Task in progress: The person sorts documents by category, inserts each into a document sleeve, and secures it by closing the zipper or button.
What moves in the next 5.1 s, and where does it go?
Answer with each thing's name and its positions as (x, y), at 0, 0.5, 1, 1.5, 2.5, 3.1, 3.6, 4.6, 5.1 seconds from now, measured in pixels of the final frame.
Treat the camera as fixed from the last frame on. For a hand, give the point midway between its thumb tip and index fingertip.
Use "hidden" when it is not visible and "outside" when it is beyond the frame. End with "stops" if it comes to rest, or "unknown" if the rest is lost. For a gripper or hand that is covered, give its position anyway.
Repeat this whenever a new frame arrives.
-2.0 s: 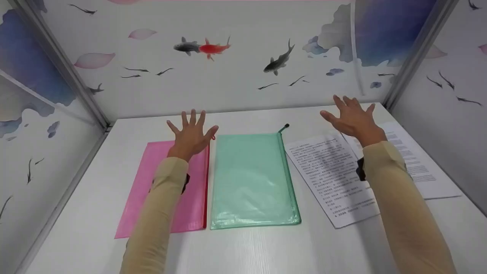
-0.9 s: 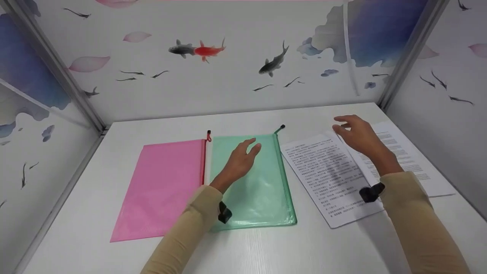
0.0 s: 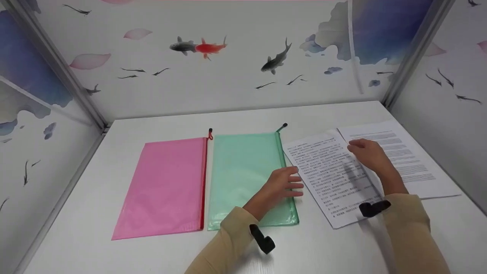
white document with Chinese text: (331, 175) (331, 175) (330, 174) (328, 173) (316, 161) (310, 156) (302, 155) (295, 152) (292, 150)
left hand: (301, 169) (300, 170) (307, 172) (307, 170) (287, 161) (280, 157) (270, 155) (261, 156) (251, 154)
right hand: (351, 144) (352, 151) (350, 155) (349, 156) (351, 150) (343, 149) (338, 148) (328, 144) (323, 143)

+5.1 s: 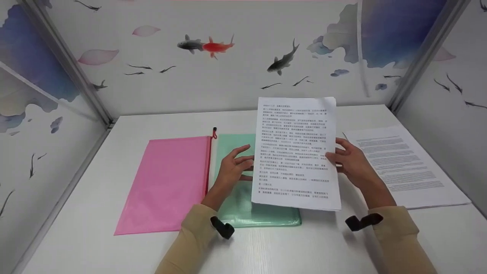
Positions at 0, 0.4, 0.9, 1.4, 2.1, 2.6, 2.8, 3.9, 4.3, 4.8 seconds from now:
pink zippered document sleeve: (170, 182) (170, 182) (170, 182) (170, 182) (170, 182) (170, 182) (170, 182) (171, 151) (166, 149) (166, 149)
white document with Chinese text: (297, 151) (296, 151) (295, 150) (295, 150) (292, 151) (292, 151) (293, 151) (274, 149) (266, 148) (260, 145)
left hand: (255, 154) (241, 160) (221, 161) (214, 161) (216, 168) (220, 166) (219, 162) (210, 146) (205, 145) (206, 143)
right hand: (328, 146) (327, 146) (326, 145) (326, 145) (324, 145) (324, 145) (324, 145) (307, 141) (300, 140) (295, 139)

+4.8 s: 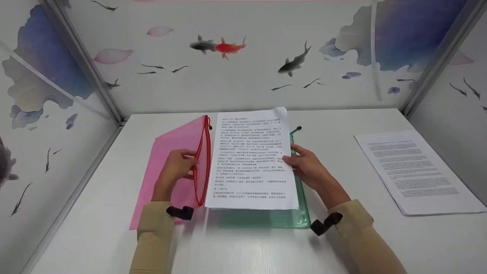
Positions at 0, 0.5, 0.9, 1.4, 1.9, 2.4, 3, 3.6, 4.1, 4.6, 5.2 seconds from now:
white document with Chinese text: (251, 158) (246, 153) (244, 150) (241, 152) (240, 155) (241, 154) (241, 155) (241, 156) (241, 153) stops
right hand: (285, 151) (281, 150) (279, 148) (276, 148) (276, 148) (276, 146) (275, 145) (273, 145) (272, 138) (270, 136) (267, 136)

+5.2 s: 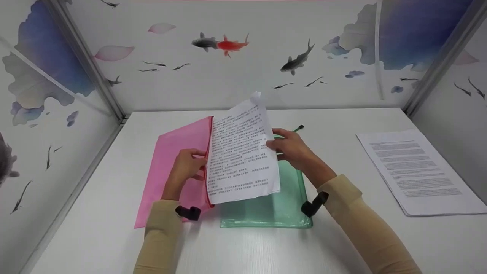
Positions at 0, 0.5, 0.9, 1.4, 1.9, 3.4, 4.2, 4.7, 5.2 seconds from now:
white document with Chinese text: (240, 152) (236, 154) (234, 154) (230, 155) (227, 156) (225, 155) stops
right hand: (268, 137) (266, 139) (265, 139) (260, 141) (256, 143) (252, 144) (245, 145) stops

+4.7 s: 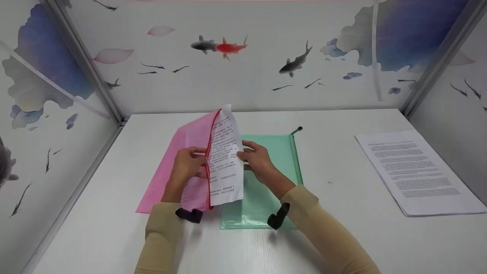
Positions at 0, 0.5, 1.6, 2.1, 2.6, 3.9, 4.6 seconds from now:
right hand: (242, 147) (241, 147) (241, 150) (237, 152) (240, 155) (225, 157) (221, 159)

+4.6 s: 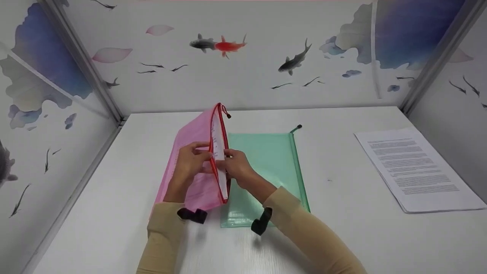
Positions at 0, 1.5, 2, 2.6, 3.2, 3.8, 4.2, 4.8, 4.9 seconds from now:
pink zippered document sleeve: (178, 154) (176, 152) (180, 153) (186, 160) (188, 159) (189, 161) (190, 162) (191, 166) (190, 167)
white document with Chinese text: (218, 150) (214, 150) (212, 148) (213, 151) (215, 151) (216, 153) (218, 155) (221, 161) (221, 162)
left hand: (216, 148) (212, 148) (210, 147) (212, 147) (211, 147) (212, 148) (214, 150) (221, 160) (222, 161)
right hand: (221, 157) (219, 160) (224, 153) (220, 142) (218, 117) (219, 101) (218, 103) stops

